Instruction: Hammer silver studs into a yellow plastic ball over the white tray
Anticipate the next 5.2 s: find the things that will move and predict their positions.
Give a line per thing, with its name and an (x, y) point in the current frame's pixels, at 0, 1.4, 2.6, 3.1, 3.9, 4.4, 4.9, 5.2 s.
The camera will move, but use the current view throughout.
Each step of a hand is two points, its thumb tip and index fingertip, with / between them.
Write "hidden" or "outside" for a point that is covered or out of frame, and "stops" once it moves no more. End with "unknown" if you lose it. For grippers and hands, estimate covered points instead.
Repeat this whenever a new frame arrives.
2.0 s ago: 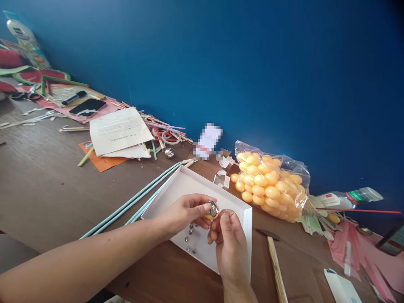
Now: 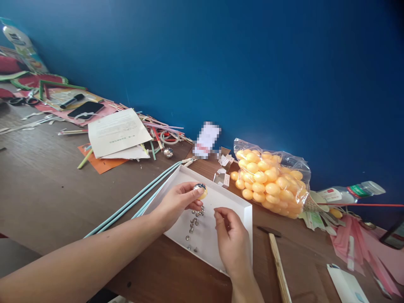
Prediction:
yellow ball with silver studs: (201, 191) (202, 197) (205, 201) (207, 204) (209, 207) stops
silver stud: (214, 210) (202, 216) (203, 216) (208, 214) (212, 215) stops
left hand: (204, 189)/(205, 191) (208, 195)/(208, 193) (211, 201)/(210, 198) (210, 198)/(212, 200) (212, 201)/(213, 198) (213, 203)/(211, 203) stops
right hand: (217, 214)/(215, 212) (205, 220)/(203, 219) (207, 220)/(204, 218) (212, 220)/(211, 219) (216, 216)/(215, 218) stops

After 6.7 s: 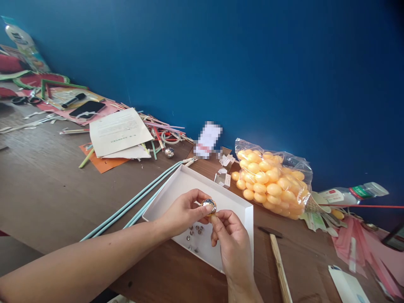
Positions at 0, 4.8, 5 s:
yellow ball with silver studs: (209, 208) (202, 196) (202, 197)
left hand: (214, 207)/(210, 203) (205, 190)/(202, 194) (206, 191)/(202, 194)

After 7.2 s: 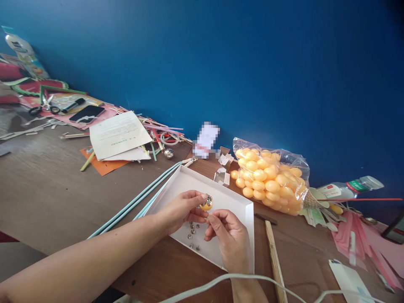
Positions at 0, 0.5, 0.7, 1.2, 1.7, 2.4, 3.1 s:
left hand: (209, 195)/(205, 200) (213, 198)/(207, 204) (214, 199)/(207, 204) (215, 199)/(207, 203) (214, 200)/(206, 203) (214, 202)/(207, 204) (214, 203)/(206, 204)

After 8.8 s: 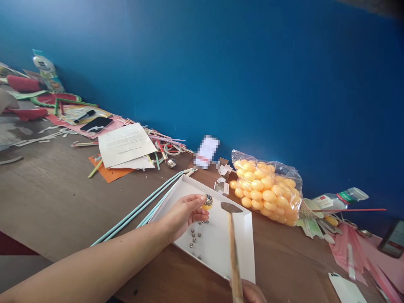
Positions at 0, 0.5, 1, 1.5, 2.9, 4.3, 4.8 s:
yellow ball with silver studs: (207, 202) (205, 202) (204, 202) (202, 197) (212, 213) (215, 216) (216, 216)
left hand: (206, 197)/(205, 202) (206, 197)/(205, 202) (206, 197)/(205, 201) (205, 194)/(203, 197) (213, 208)/(212, 211) (218, 219)/(221, 209) (218, 221)/(221, 209)

